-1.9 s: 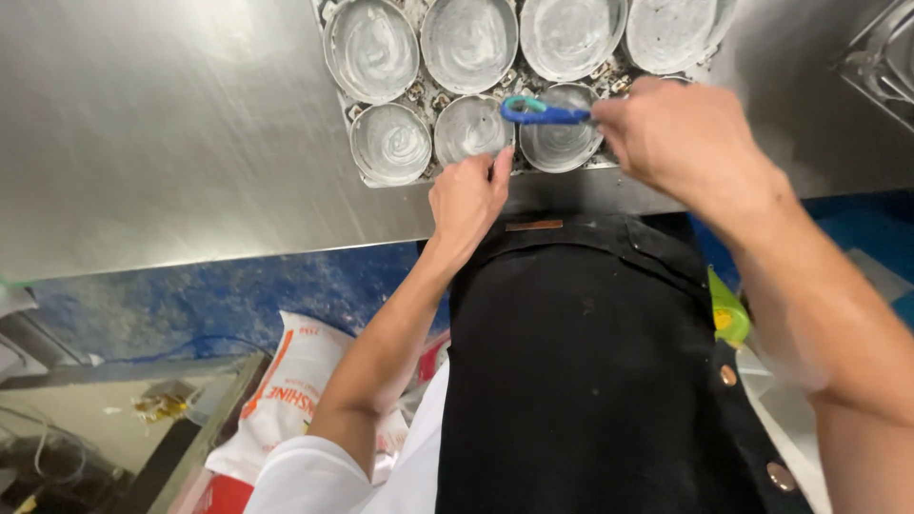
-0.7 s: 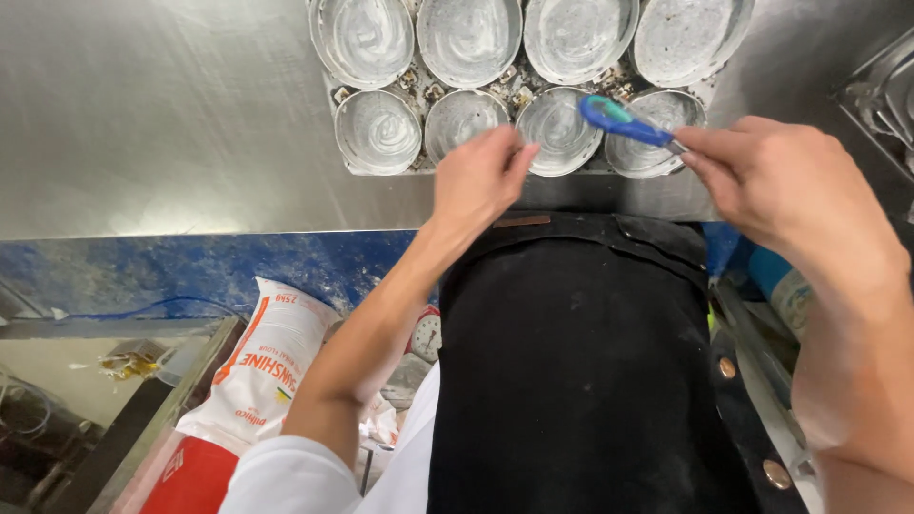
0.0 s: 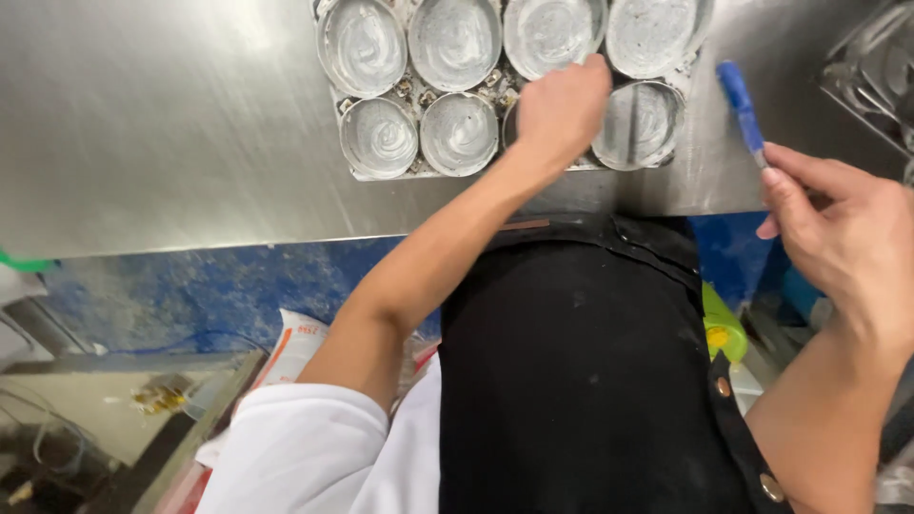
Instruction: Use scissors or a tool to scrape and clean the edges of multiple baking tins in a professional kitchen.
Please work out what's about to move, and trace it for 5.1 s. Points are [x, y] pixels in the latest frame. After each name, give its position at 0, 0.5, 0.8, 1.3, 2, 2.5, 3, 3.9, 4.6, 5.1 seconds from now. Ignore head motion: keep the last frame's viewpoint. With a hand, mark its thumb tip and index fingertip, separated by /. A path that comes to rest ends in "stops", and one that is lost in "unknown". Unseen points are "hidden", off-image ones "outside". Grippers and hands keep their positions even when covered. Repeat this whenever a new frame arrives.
blue-handled scissors: [753, 138] [886, 186] [788, 170] [716, 97] [719, 100] [781, 174] [721, 154] [648, 143] [685, 106] [770, 55]
left hand: [585, 87]/[582, 81] [721, 261]/[792, 242] [628, 136]/[646, 106] [557, 115]/[553, 90] [617, 94]/[592, 34] [815, 191]/[838, 97] [654, 149]/[662, 113] [635, 117]/[645, 95] [614, 116]/[608, 86] [612, 87]/[606, 75]
right hand: [766, 172]/[767, 148] [888, 222]/[891, 195] [801, 179]/[789, 162] [752, 120]/[750, 102] [723, 165]/[708, 94] [705, 200]/[720, 122] [731, 187]/[736, 128] [643, 217]/[666, 165] [676, 128]/[698, 97] [837, 41]/[830, 50]

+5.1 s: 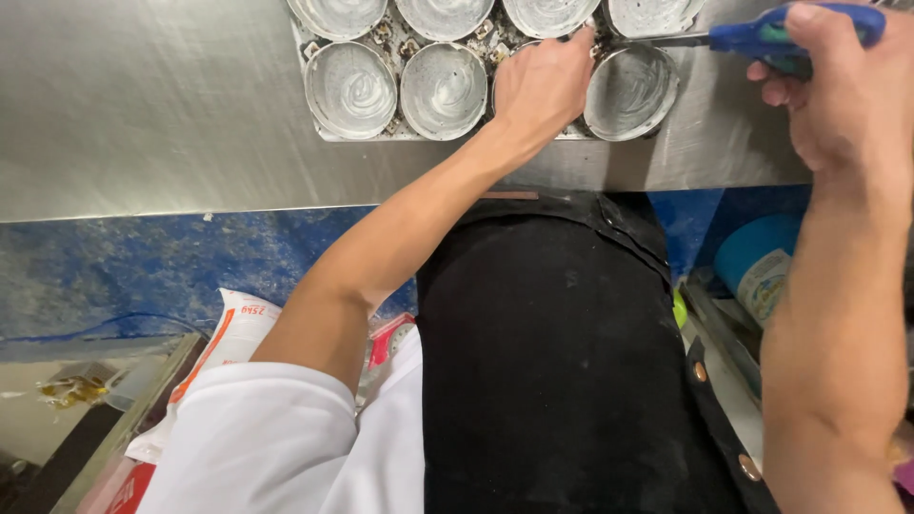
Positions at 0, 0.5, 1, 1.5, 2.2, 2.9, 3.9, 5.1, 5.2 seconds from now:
blue-handled scissors: [735, 39] [760, 62] [724, 89] [644, 50] [652, 62] [757, 84] [608, 34] hidden hidden
left hand: [584, 62]/[579, 49] [579, 42]/[582, 37] [642, 224]/[698, 197] [551, 116]/[558, 87] [575, 34]/[566, 17] [590, 12]/[588, 17] [490, 124]/[499, 99] [488, 101]/[485, 86] [494, 99]/[486, 87]
right hand: [796, 28]/[789, 38] [817, 72]/[806, 81] [751, 103]/[752, 89] [638, 91]/[656, 60] [653, 89]/[667, 62] [775, 109]/[778, 86] [632, 39]/[625, 32] [562, 17]/[553, 23] [554, 23]/[556, 36]

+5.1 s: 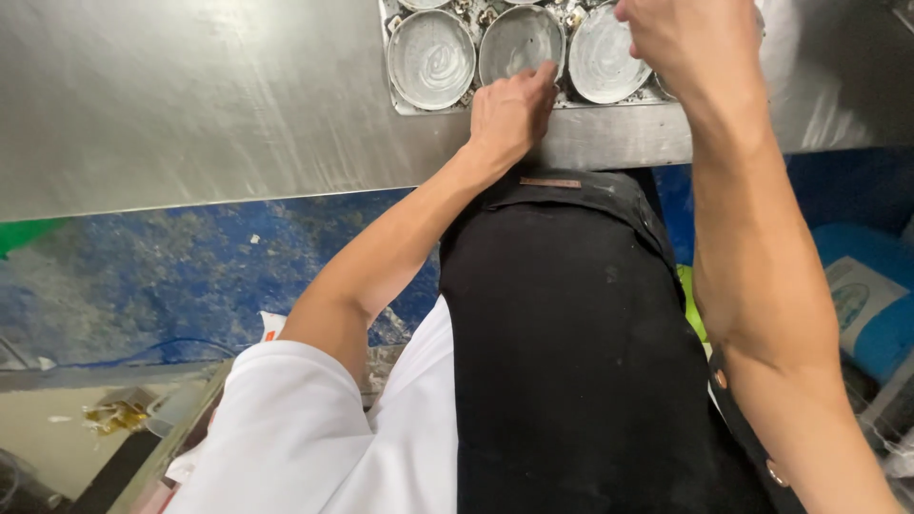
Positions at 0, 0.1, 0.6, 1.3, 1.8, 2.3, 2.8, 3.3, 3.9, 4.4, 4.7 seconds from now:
blue-handled scissors: hidden hidden [653, 10] [675, 52] [713, 49] [827, 67] outside outside outside outside outside
tray of twelve round baking tins: [568, 20] [571, 18] [572, 22] outside outside outside outside outside outside outside outside
left hand: [548, 91]/[546, 76] [554, 88]/[547, 76] [560, 88]/[552, 72] [577, 61]/[558, 58] [567, 7]/[569, 10] [687, 156]/[709, 139] [730, 318]/[756, 296] [788, 319]/[799, 303] [671, 197]/[707, 190] [612, 123]/[601, 125] [569, 96]/[555, 137]
right hand: [635, 1]/[626, 7] [626, 7]/[626, 21] outside/[635, 4] [701, 51]/[688, 25] [750, 52]/[729, 25] [876, 101]/[814, 101] [893, 169]/[839, 184] [895, 179]/[842, 184] outside outside outside

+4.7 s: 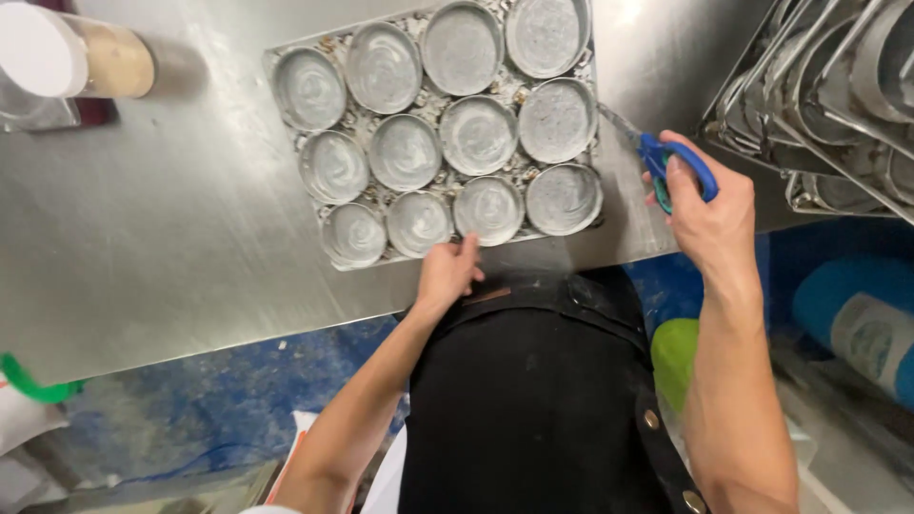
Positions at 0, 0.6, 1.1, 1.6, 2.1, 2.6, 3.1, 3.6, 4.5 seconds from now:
blue-handled scissors: [653, 150] [622, 152] [601, 150] [591, 150] [557, 156] [574, 152] [639, 166] [659, 180] [717, 219]
tray of twelve round baking tins: [441, 143] [404, 149] [406, 154] [408, 157] [405, 157] [408, 160] [399, 155] stops
left hand: [475, 235]/[477, 265] [413, 233]/[420, 261] [417, 237]/[422, 263] [418, 239]/[422, 264] [415, 241]/[421, 268] [412, 244]/[420, 273] [447, 223]/[437, 239] [547, 143]/[547, 136] [646, 313]/[677, 294]
right hand: [674, 160]/[665, 139] [648, 169]/[635, 136] [623, 163]/[606, 135] [617, 167]/[590, 137] [583, 174]/[554, 146] [603, 166]/[575, 144] [665, 192]/[646, 158] [683, 191]/[672, 169] [748, 231]/[737, 208]

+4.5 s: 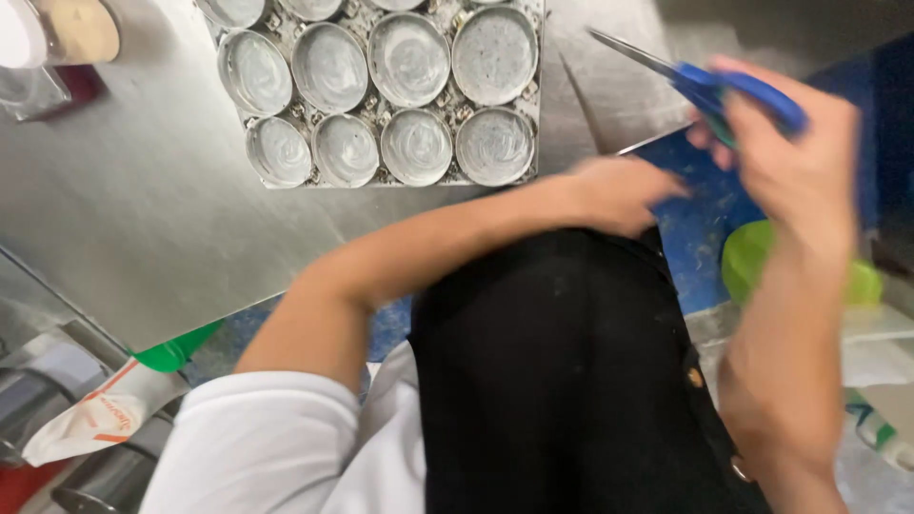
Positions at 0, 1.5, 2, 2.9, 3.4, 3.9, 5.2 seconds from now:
blue-handled scissors: [694, 83] [566, 60] [552, 63] [598, 111] [625, 138] [569, 111] [558, 111]
tray of twelve round baking tins: [368, 66] [368, 66] [368, 66] [368, 66] [368, 66] [355, 106] [352, 103]
left hand: [641, 221]/[679, 192] [480, 118]/[470, 94] [475, 100]/[464, 77] [718, 182]/[707, 174] [557, 193]/[549, 183] [444, 151]/[457, 176] [343, 161]/[358, 168]
right hand: [733, 89]/[720, 62] [597, 48]/[575, 41] [579, 54]/[553, 49] unknown

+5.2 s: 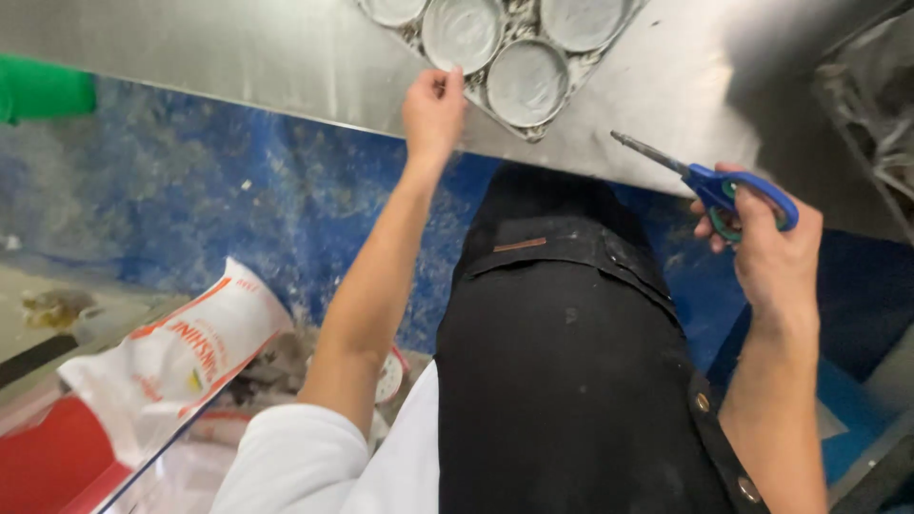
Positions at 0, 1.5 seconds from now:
blue-handled scissors: [704, 181] [877, 290]
tray of twelve round baking tins: [506, 26] [532, 24]
left hand: [458, 68]/[459, 85] [421, 63]/outside
right hand: [741, 187]/[717, 171] [913, 331]/[899, 308]

